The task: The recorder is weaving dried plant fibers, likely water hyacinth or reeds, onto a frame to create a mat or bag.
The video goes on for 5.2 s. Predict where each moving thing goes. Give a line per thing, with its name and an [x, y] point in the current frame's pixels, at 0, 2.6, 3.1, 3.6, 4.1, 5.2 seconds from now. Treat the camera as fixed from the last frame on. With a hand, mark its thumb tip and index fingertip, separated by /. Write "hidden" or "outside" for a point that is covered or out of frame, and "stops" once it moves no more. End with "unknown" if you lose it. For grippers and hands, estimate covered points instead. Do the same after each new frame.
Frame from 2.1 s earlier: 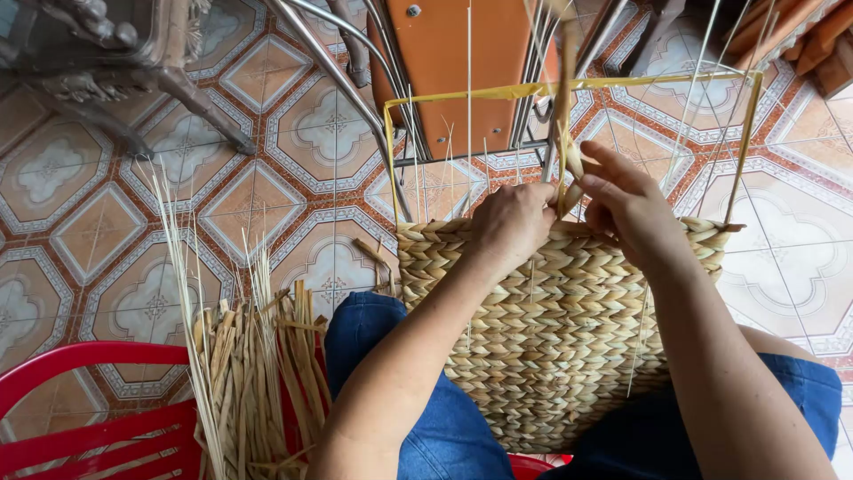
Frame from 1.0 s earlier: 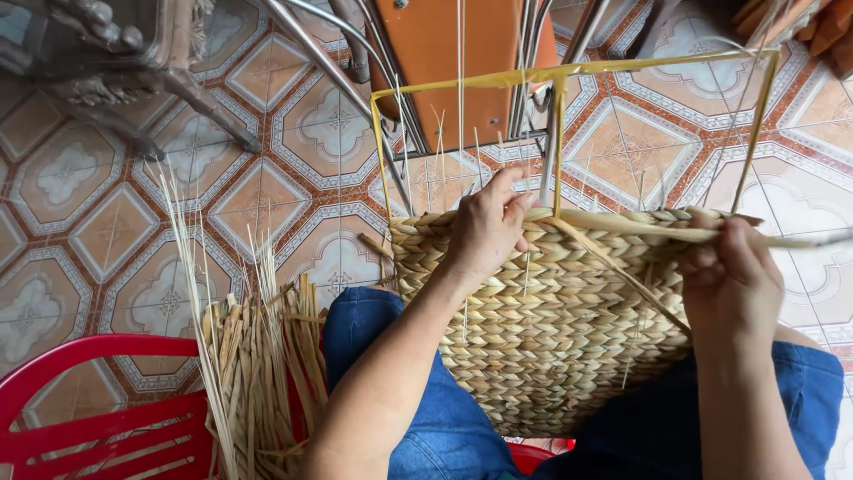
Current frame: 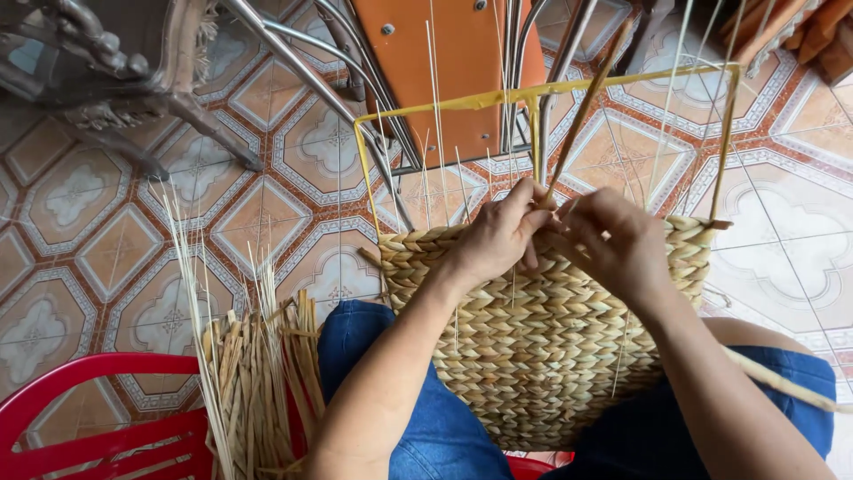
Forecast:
woven panel on yellow frame: [540, 300] hidden [553, 286] stops
long pale fiber strand: [733, 357] hidden [714, 361] [704, 342] [676, 321] hidden
short tan fiber strand: [584, 113] hidden [638, 219] [659, 213] [645, 207] [622, 222]
long tan fiber strand: hidden [211, 380] [459, 304] [593, 290] [735, 275] [786, 291]
left hand: [552, 215]/[552, 208] [117, 352]/[120, 346] [601, 300]/[590, 286] [578, 213]/[576, 200] [574, 211]/[568, 191] [590, 222]/[590, 217]

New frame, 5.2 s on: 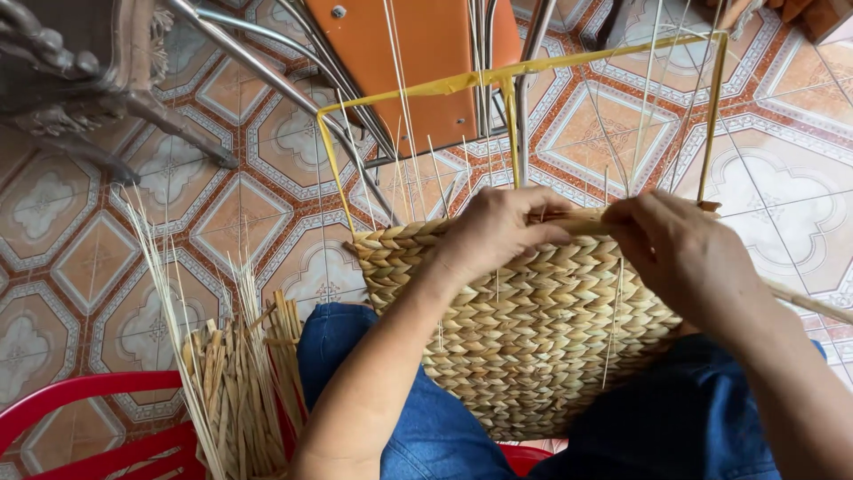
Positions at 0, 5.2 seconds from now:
bunch of thin pale sticks: [173, 344] outside
left hand: [562, 221]/[563, 215] outside

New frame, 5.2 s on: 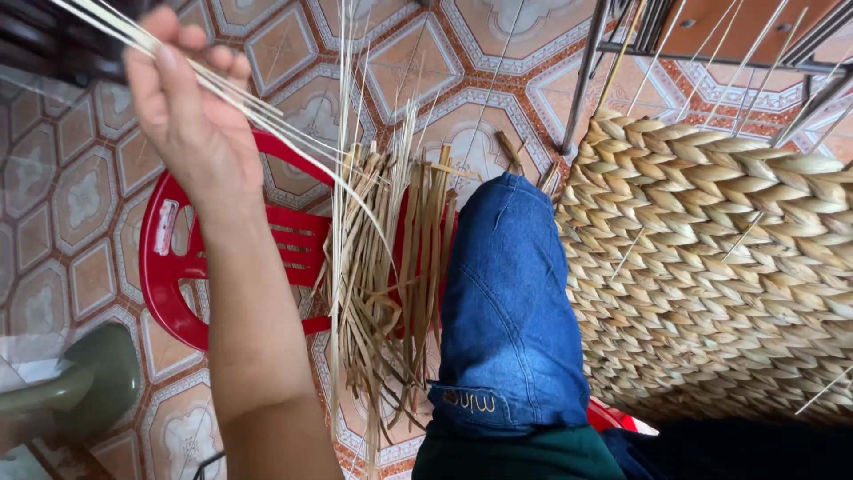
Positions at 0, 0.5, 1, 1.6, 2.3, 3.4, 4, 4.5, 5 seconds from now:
woven panel on yellow frame: hidden [776, 278] outside stops
bunch of thin pale sticks: [187, 69] outside outside outside outside outside outside outside outside
left hand: [161, 45]/[168, 19] outside [820, 151]/[821, 145] [823, 151]/[815, 156] [834, 158]/[827, 156] [846, 167]/[841, 167] [820, 179]/[814, 186] [804, 149]/[808, 139] [822, 82]/[845, 86]

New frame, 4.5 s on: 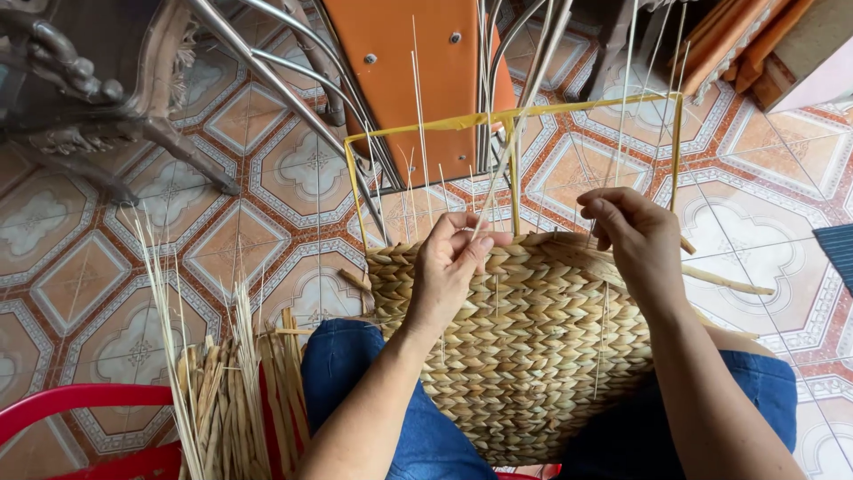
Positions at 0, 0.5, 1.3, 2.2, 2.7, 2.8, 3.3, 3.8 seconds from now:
woven panel on yellow frame: [517, 316] [517, 316] [517, 316] [523, 305] [533, 301] [529, 301] stops
short tan fiber strand: hidden hidden hidden [628, 236] [635, 230] [630, 229] [631, 246] [618, 288]
long tan fiber strand: [686, 271] [686, 271] [686, 271] [684, 259] [718, 255] [727, 259] [654, 300] [658, 283]
bunch of thin pale sticks: [522, 113] [455, 134] [166, 349] [214, 329] stops
single thin pale stick: [610, 167] [599, 196] [628, 194] [650, 204] [635, 179] [636, 166] [637, 167] [560, 156]
left hand: [487, 237]/[487, 230] [453, 213]/[469, 210] [177, 414]/[186, 407] [556, 256]/[569, 250] [548, 250]/[561, 240] [554, 255]/[564, 237] [562, 258]/[565, 245] [532, 259]/[551, 246]
right hand: [595, 202]/[582, 200] [583, 235]/[571, 237] [614, 214]/[606, 215] [640, 224]/[630, 223] [608, 190]/[609, 186] [618, 186]/[619, 182] [625, 180]/[623, 180] [560, 213]/[554, 206]

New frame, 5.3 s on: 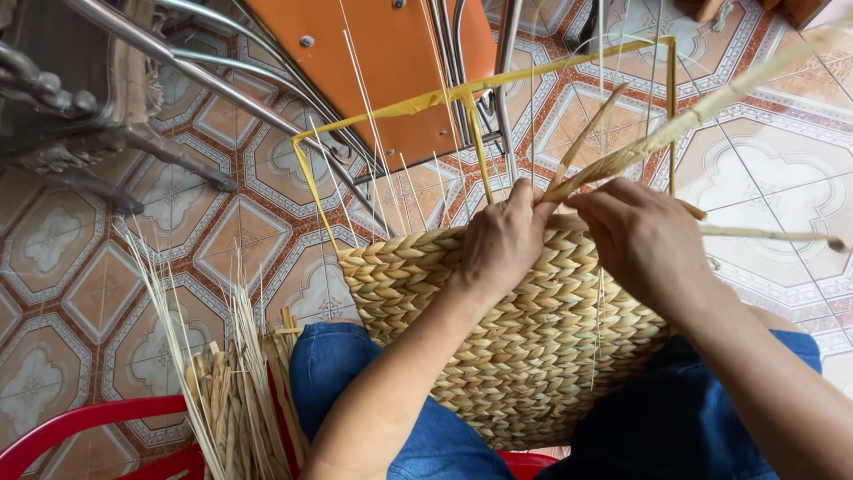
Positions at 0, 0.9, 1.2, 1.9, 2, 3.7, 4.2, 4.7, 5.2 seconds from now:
woven panel on yellow frame: [509, 304] [505, 306] [502, 306] [503, 305] [508, 305] hidden hidden [559, 281] [520, 302]
long tan fiber strand: [693, 117] [659, 279] [638, 271] [637, 101] [669, 124] hidden hidden hidden [732, 231]
bunch of thin pale sticks: [176, 363] [176, 363] [176, 363] [176, 363] [176, 363] [214, 374] [171, 362] [284, 203] [435, 236]
left hand: [550, 204]/[535, 207] [555, 203]/[564, 199] [548, 210]/[533, 186] [563, 202]/[551, 206] [563, 207]/[553, 204] [279, 399]/[269, 416] [187, 372]/[202, 356] [299, 261]/[301, 243] [422, 248]/[425, 241]
right hand: [581, 215]/[577, 203] [606, 224]/[634, 217] [629, 216]/[667, 192] [597, 207]/[594, 198] [580, 217]/[597, 208] unknown

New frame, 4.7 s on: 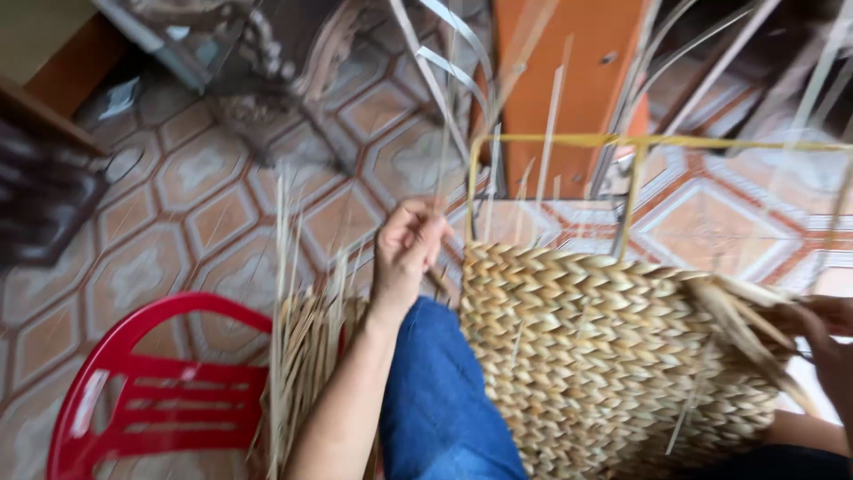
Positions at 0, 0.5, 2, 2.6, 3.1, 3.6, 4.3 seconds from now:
woven panel on yellow frame: [613, 340] [587, 330] stops
bunch of thin pale sticks: [446, 173] [550, 237] [316, 174] [587, 255] [247, 206] [265, 229] [283, 252]
single thin pale stick: hidden hidden outside [727, 83] [762, 129] [795, 165] outside
left hand: [433, 223]/[439, 210] [526, 249]/[528, 245] [355, 239]/[363, 232] [626, 240]/[627, 227] [279, 243]/[285, 221] unknown
right hand: [797, 313]/[802, 315] [801, 252]/[808, 250] outside [637, 268]/[638, 272] [690, 282]/[676, 287] [763, 285]/[755, 284] outside

